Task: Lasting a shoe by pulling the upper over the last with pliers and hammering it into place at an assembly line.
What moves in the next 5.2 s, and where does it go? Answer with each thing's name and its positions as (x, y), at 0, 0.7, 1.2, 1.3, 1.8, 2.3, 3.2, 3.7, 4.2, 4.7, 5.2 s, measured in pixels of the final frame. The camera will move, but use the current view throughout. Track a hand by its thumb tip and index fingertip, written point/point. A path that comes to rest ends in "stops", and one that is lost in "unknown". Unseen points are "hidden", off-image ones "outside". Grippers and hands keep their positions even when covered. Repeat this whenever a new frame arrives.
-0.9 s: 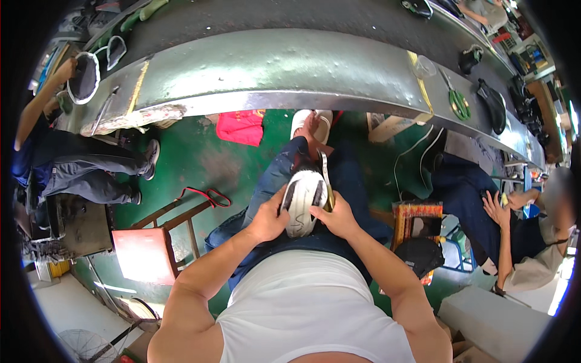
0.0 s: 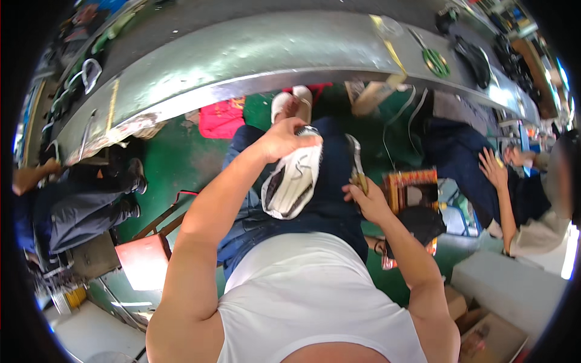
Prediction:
black shoe on a last with white insole: (292, 177) (313, 176) (318, 175) (318, 175) (314, 176) (320, 177) (320, 173) (316, 174) stops
metal lasting pliers with yellowish handles: (358, 168) (331, 182) (332, 183) (332, 180) (337, 181) (346, 189) (344, 176) (333, 153) (331, 156) (336, 158) (338, 142)
left hand: (318, 144)/(309, 131) (300, 173)/(299, 163) (304, 185)/(301, 185) (303, 186)/(300, 186) (304, 183)/(296, 161) (317, 189)/(305, 152) (315, 180)/(323, 155) (313, 173)/(320, 153) (311, 172)/(292, 145) stops
right hand: (351, 186)/(349, 180) (338, 203)/(337, 202) (351, 201)/(355, 196) (349, 197)/(358, 198) (358, 186)/(349, 176) (359, 200)/(350, 183) (353, 187)/(353, 182) (343, 162)/(346, 176) (340, 168)/(343, 178) (341, 176)/(345, 184) (344, 164)/(339, 159)

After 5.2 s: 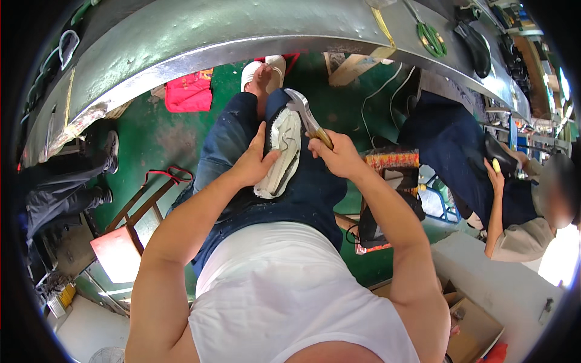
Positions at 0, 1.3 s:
metal lasting pliers with yellowish handles: (309, 120) (300, 131)
left hand: (278, 153)/(260, 122) (280, 153)/(289, 131)
right hand: (314, 146)/(309, 139) (310, 146)/(317, 149)

